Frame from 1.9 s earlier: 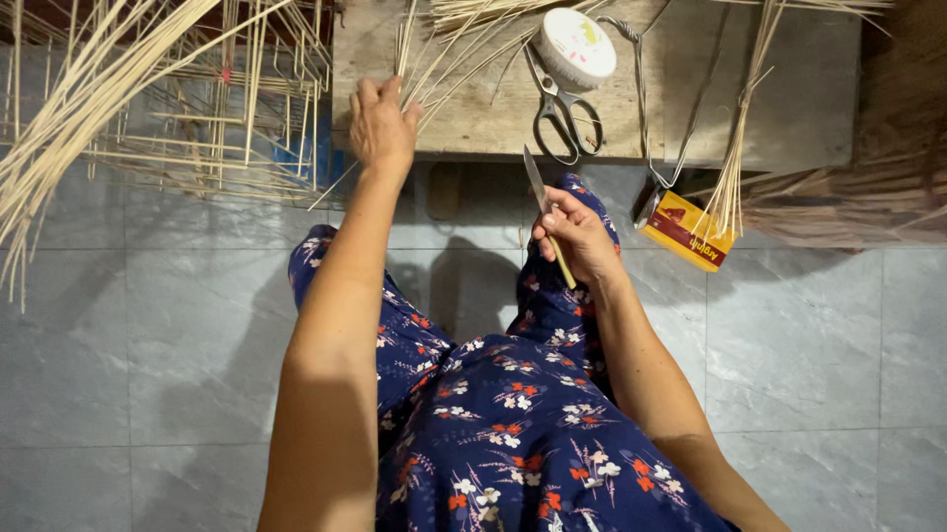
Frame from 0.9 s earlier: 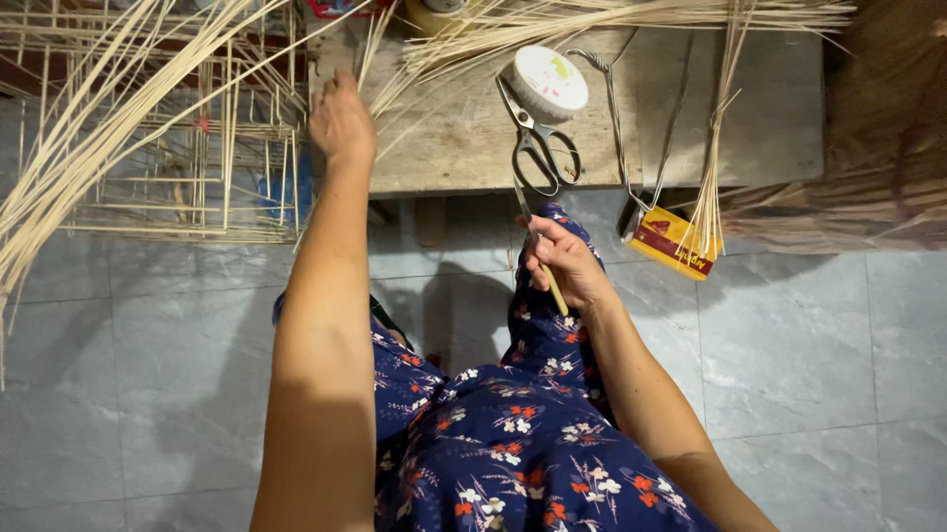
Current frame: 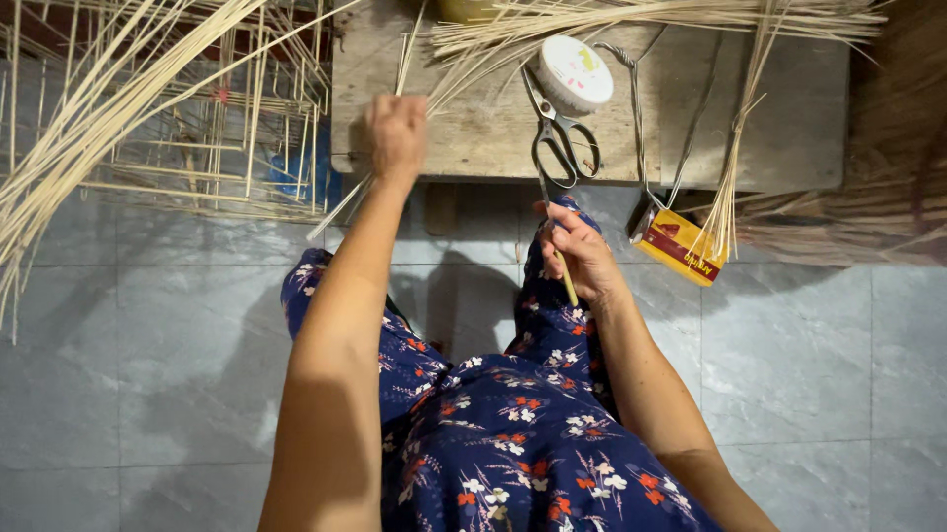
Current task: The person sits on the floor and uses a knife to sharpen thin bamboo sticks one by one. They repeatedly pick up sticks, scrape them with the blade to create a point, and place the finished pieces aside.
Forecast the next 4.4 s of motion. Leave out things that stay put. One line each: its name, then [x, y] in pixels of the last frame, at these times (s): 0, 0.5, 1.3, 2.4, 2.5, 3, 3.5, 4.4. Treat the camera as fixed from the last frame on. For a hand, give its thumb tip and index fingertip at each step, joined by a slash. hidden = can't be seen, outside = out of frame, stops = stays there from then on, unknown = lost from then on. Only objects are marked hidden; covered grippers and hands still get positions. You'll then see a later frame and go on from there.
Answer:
knife with a yellowish handle: [553, 233] [497, 190] [450, 149] [553, 164] [610, 185] [839, 143] [602, 192] [675, 196]
single long thin bamboo stick: hidden hidden [250, 151] [340, 160] [352, 151] [291, 133] [405, 204] [393, 171]
small bundle of short bamboo sticks: [401, 77] [393, 89] hidden [551, 130] [610, 164] [770, 100] stops
left hand: [423, 102]/[416, 98] [388, 120]/[373, 113] [409, 87]/[404, 71] [432, 191]/[446, 106] [425, 189]/[446, 96] [420, 96]/[446, 88] [508, 180]/[543, 167] [491, 162]/[516, 155]
right hand: [558, 234]/[540, 208] [493, 204]/[493, 163] [449, 155]/[440, 124] [529, 165]/[516, 159] [590, 170]/[581, 166] [805, 136]/[814, 133] [592, 167]/[572, 174] [643, 170]/[649, 163]

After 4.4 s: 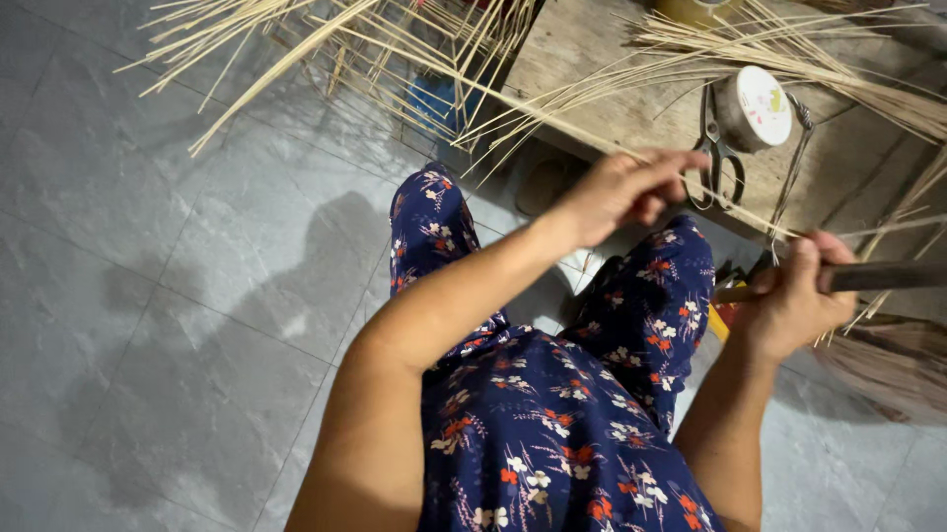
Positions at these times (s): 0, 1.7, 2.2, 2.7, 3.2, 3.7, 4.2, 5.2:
knife with a yellowish handle: [829, 279] [923, 333] [903, 339] [889, 330] [935, 351] [920, 351] [915, 336] [727, 291]
single long thin bamboo stick: [570, 130] [702, 132] [679, 143] [669, 150] [722, 283] [725, 311] [723, 312] [653, 275]
large bundle of long bamboo strips: [274, 12] outside outside outside outside outside outside hidden
left hand: [679, 164]/[701, 170] outside outside outside [739, 289]/[745, 277] [579, 303]/[581, 301] [515, 284]/[539, 250] [653, 279]/[655, 275]
right hand: [809, 242]/[819, 238] [921, 298]/[935, 296] [902, 304]/[911, 303] [894, 302]/[901, 298] [914, 316]/[942, 306] [908, 324]/[921, 309] [889, 309]/[871, 303] [725, 305]/[734, 255]

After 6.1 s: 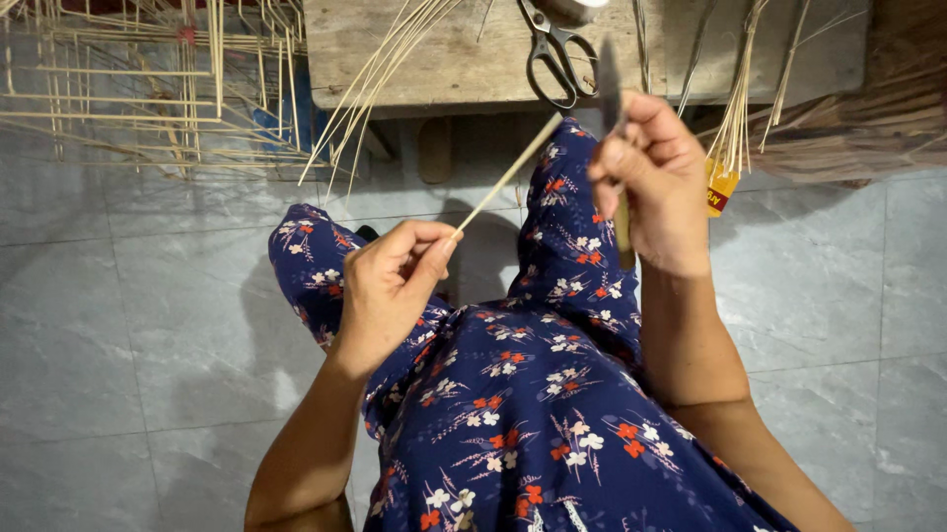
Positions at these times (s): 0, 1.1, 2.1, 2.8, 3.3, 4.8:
knife with a yellowish handle: [616, 148] [533, 180] [512, 191] [503, 195] [511, 211] [528, 209]
single long thin bamboo stick: [456, 236] [461, 218] [463, 218] [466, 213] [469, 208] [470, 202]
left hand: [450, 241]/[453, 231] [460, 224]/[462, 216] [457, 225]/[460, 219] [460, 220]/[459, 215] [459, 220]/[457, 216] [454, 215]/[454, 212]
right hand: [602, 146]/[602, 96] [537, 199]/[529, 149] [509, 207]/[500, 169] [504, 209]/[496, 173] [512, 212]/[490, 164] [525, 207]/[492, 159]

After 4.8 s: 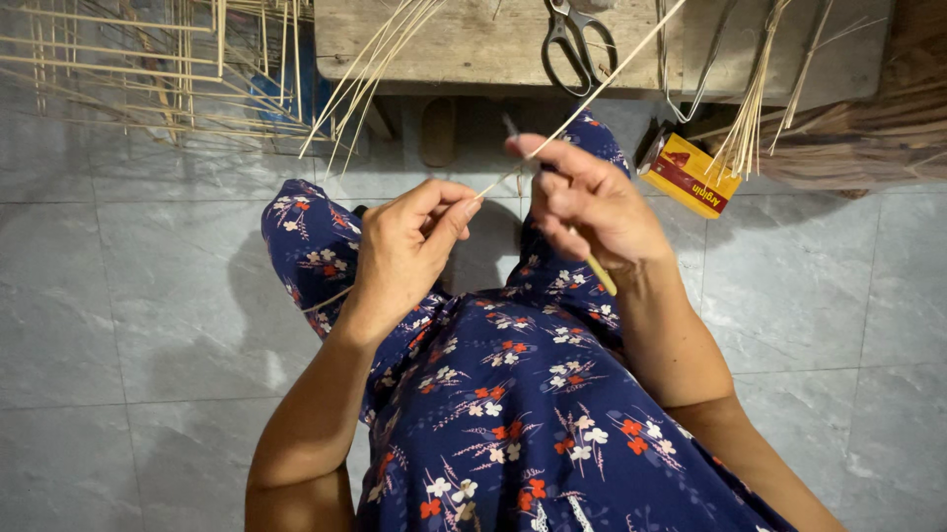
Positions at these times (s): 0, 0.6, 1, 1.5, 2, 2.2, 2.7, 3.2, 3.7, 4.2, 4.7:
knife with a yellowish handle: [550, 199] [525, 186] [529, 180] [568, 161] [573, 159] [580, 145] [569, 160] [576, 158] [556, 167] [558, 168] [525, 190]
single long thin bamboo stick: [491, 188] [485, 192] [485, 195] [494, 188] [496, 188] [501, 184] [510, 180] [510, 175] [523, 166] [525, 165] [531, 161]
right hand: [549, 198]/[516, 145] [518, 202]/[509, 151] [528, 190]/[521, 143] [551, 167]/[548, 126] [568, 159]/[568, 117] [577, 149]/[575, 111] [561, 169]/[557, 129] [563, 162]/[560, 122] [546, 179]/[545, 136] [555, 175]/[556, 127] [525, 202]/[519, 157]

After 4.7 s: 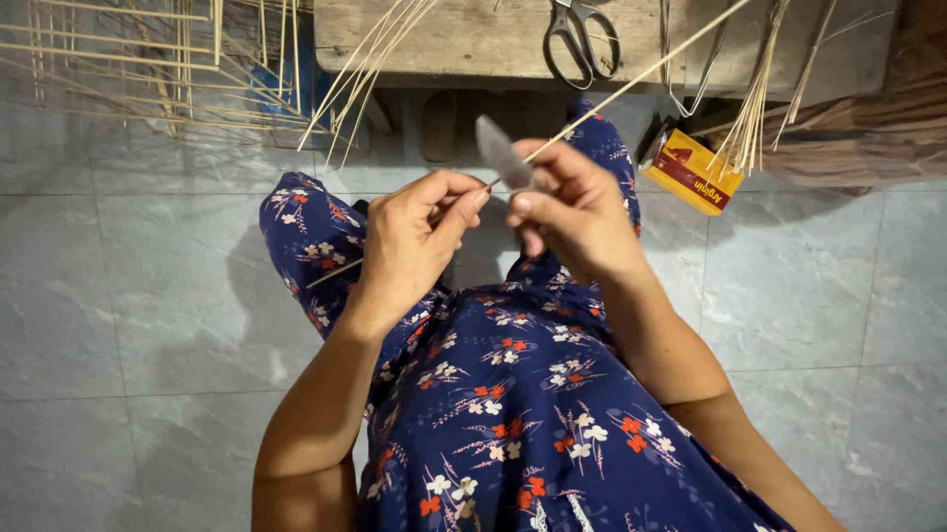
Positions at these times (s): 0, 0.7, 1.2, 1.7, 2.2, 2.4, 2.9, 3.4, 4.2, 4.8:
knife with a yellowish handle: [525, 185] [558, 161] [540, 170] [524, 184] [524, 180] [540, 158] [516, 184] [557, 158] [540, 177] [585, 166]
single long thin bamboo stick: [533, 155] [533, 146] [543, 138] [557, 127] [554, 119] [558, 115] [560, 110] [578, 100] [603, 85] [707, 119]
left hand: [479, 194]/[477, 193] [470, 195]/[473, 188] [474, 195]/[476, 193] [477, 194]/[479, 191] [471, 196]/[473, 188] [464, 196]/[467, 188] [458, 199]/[462, 192] [450, 217]/[447, 190] [498, 162]/[488, 131] [521, 148]/[518, 132]
right hand: [525, 196]/[519, 151] [542, 172]/[542, 126] [535, 184]/[533, 136] [520, 191]/[514, 150] [517, 186]/[511, 145] [529, 173]/[525, 131] [510, 188]/[504, 147] [545, 159]/[546, 106] [532, 189]/[528, 118] [589, 170]/[560, 111]

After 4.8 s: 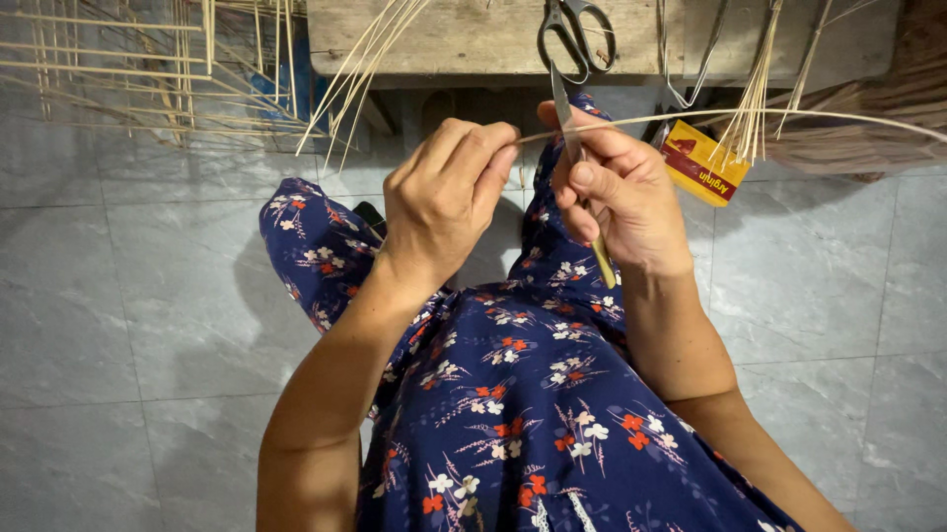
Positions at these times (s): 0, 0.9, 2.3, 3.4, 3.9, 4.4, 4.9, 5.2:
knife with a yellowish handle: [577, 163] [578, 187] [502, 181] [526, 155] [540, 234] [519, 164] [607, 121] [669, 33]
single long thin bamboo stick: [695, 112] [573, 86] [550, 87] [521, 86] [502, 79] [517, 83] [633, 43] [621, 11]
left hand: [512, 146]/[507, 130] [451, 186]/[460, 183] [455, 201]/[465, 204] [452, 195]/[465, 202] [446, 181]/[463, 187] [452, 189]/[465, 196] [434, 235]/[443, 237] [378, 232]/[388, 232]
right hand: [580, 166]/[552, 109] [557, 164]/[544, 100] [497, 187]/[487, 148] [520, 164]/[509, 123] [529, 253]/[508, 159] [518, 178]/[517, 116] [594, 91]/[572, 70] outside

